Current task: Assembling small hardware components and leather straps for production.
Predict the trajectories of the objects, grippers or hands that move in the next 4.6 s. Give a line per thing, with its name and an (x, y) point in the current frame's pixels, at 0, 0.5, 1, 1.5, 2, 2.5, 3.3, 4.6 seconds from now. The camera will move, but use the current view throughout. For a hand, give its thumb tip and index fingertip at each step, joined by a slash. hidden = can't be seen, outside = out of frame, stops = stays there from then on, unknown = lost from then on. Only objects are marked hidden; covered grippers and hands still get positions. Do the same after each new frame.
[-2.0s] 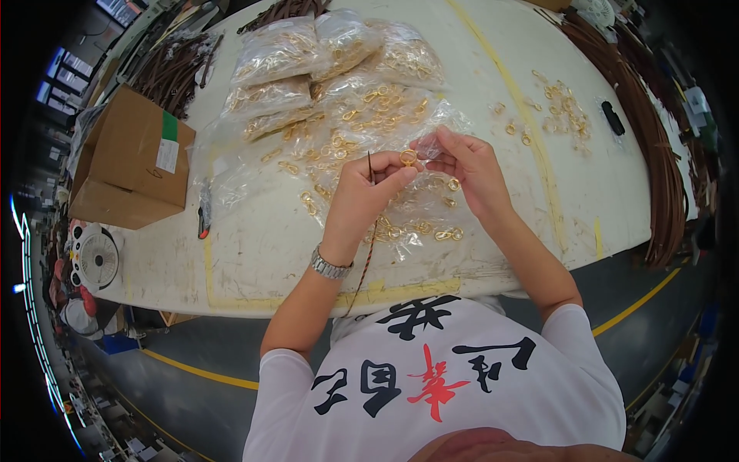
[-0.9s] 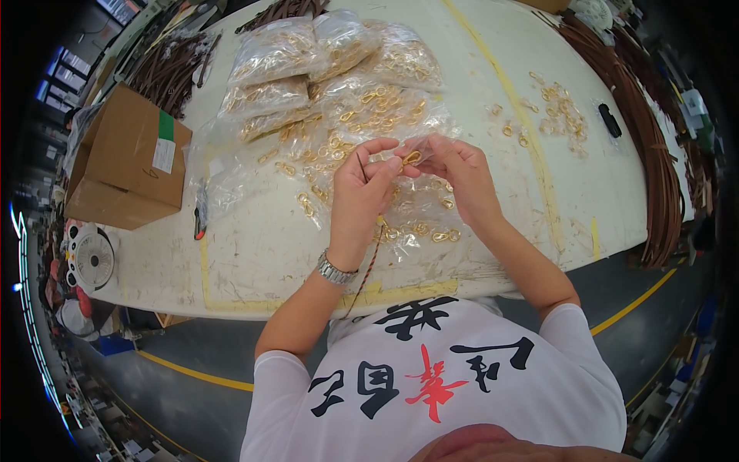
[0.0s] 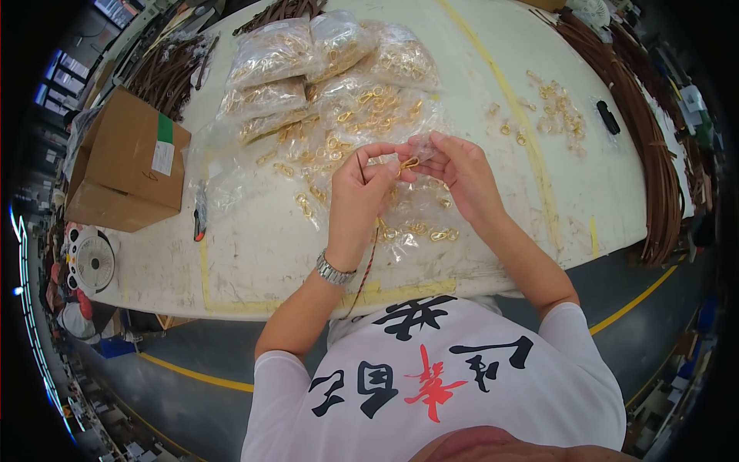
thin brown cord: (374, 247) (375, 251) (382, 252) (362, 246) (362, 249) (344, 252) (348, 290) (344, 280)
gold swivel clasp: (409, 163) (408, 160) (417, 155) (417, 199) (421, 182) (420, 177) (410, 163) hidden
small clear plastic sleeve: (421, 150) (422, 149) (404, 154) (411, 175) (409, 171) (388, 155) hidden hidden
left hand: (396, 161)/(397, 150) (396, 160)/(396, 149) (400, 161)/(401, 147) (405, 170)/(407, 175) (404, 163)/(402, 168) (384, 160)/(390, 154) (403, 170)/(413, 159) (391, 165)/(401, 168)
right hand: (440, 133)/(414, 140) (440, 135)/(414, 135) (415, 156)/(399, 141) (413, 181)/(394, 165) (416, 167)/(410, 179) (421, 166)/(412, 181) (417, 165)/(412, 179) (315, 11)/(302, 3)

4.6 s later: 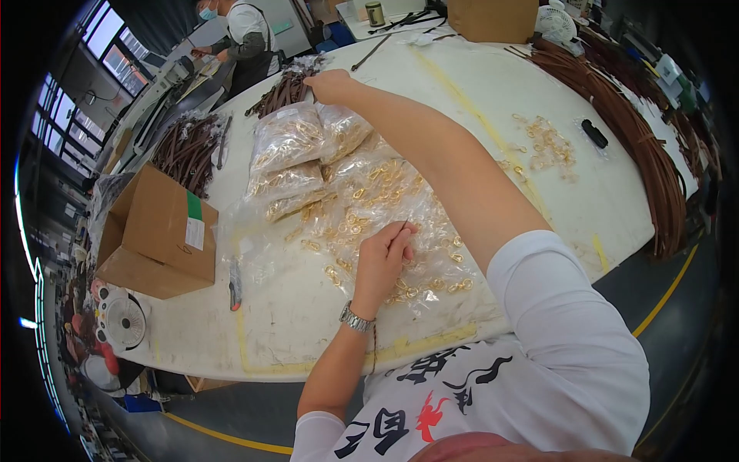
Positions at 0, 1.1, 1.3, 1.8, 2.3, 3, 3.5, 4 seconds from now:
thin brown cord: (375, 337) (374, 336) (376, 334) (377, 333) (377, 338) (370, 340) (370, 335) (378, 319)
left hand: (406, 231)/(415, 233) (408, 234)/(413, 236) (413, 231)/(418, 233) (415, 229)/(416, 234) (414, 232)/(416, 232) (402, 229)/(396, 219) (397, 226)/(394, 222) (417, 236)/(417, 237)
right hand: (318, 92)/(306, 84) (309, 86)/(291, 81) (311, 78)/(299, 74) (361, 102)/(350, 99) (308, 95)/(293, 90) (449, 240)/(445, 224) (445, 225)/(445, 220) (428, 222)/(431, 217)

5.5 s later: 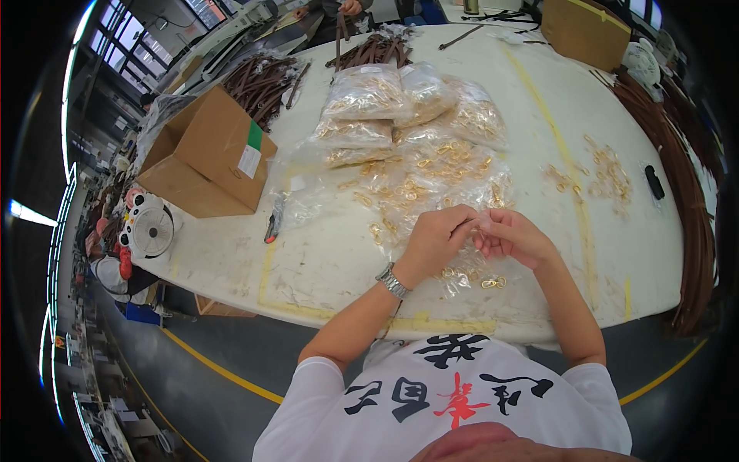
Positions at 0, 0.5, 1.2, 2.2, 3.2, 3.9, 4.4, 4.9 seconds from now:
thin brown cord: (394, 316) (405, 298) (407, 297) (412, 287) (413, 304) (434, 286) stops
gold swivel clasp: (477, 229) (477, 230) (469, 232) (476, 219) (492, 204) (481, 205) (475, 201) (476, 213)
left hand: (475, 222)/(478, 218) (471, 224)/(474, 221) (470, 223)/(469, 222) (469, 209)/(467, 217) (484, 222)/(485, 204) (479, 216)/(483, 220) (474, 211)/(480, 213) (480, 221)/(485, 221)
right hand: (483, 222)/(478, 227) (483, 220)/(477, 220) (476, 237)/(475, 236) (481, 225)/(476, 236) (495, 202)/(477, 203) (499, 192)/(473, 192) (494, 195)/(472, 194) (490, 202)/(469, 203)

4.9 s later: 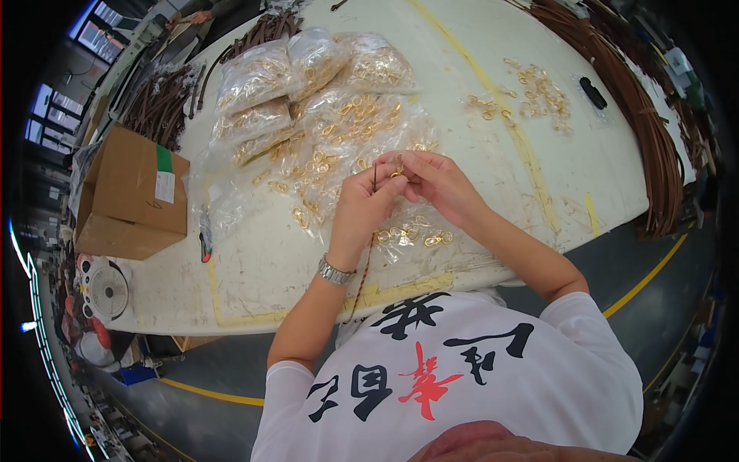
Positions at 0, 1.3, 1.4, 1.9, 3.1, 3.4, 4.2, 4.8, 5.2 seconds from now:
thin brown cord: (368, 259) (351, 273) (348, 270) (362, 264) (352, 273) (336, 267) (283, 199) (280, 194) (270, 191)
gold swivel clasp: (397, 170) (400, 184) (396, 184) (400, 193) (407, 184) (403, 178) stops
small clear plastic sleeve: (404, 169) (394, 182) (390, 180) (390, 190) (397, 179) (379, 165) hidden hidden hidden
left hand: (403, 177)/(410, 175) (393, 178)/(391, 180) (391, 179)/(387, 183) (395, 178)/(388, 182) (399, 180)/(393, 182) (368, 168)/(370, 161) (281, 37)/(280, 37) (281, 33)/(280, 36) (269, 31)/(268, 32)
right hand: (408, 154)/(386, 161) (405, 174)/(391, 178) (400, 176)/(391, 184) (400, 197)/(394, 202) (407, 188)/(408, 194) (410, 174)/(404, 184) (411, 178)/(403, 187) stops

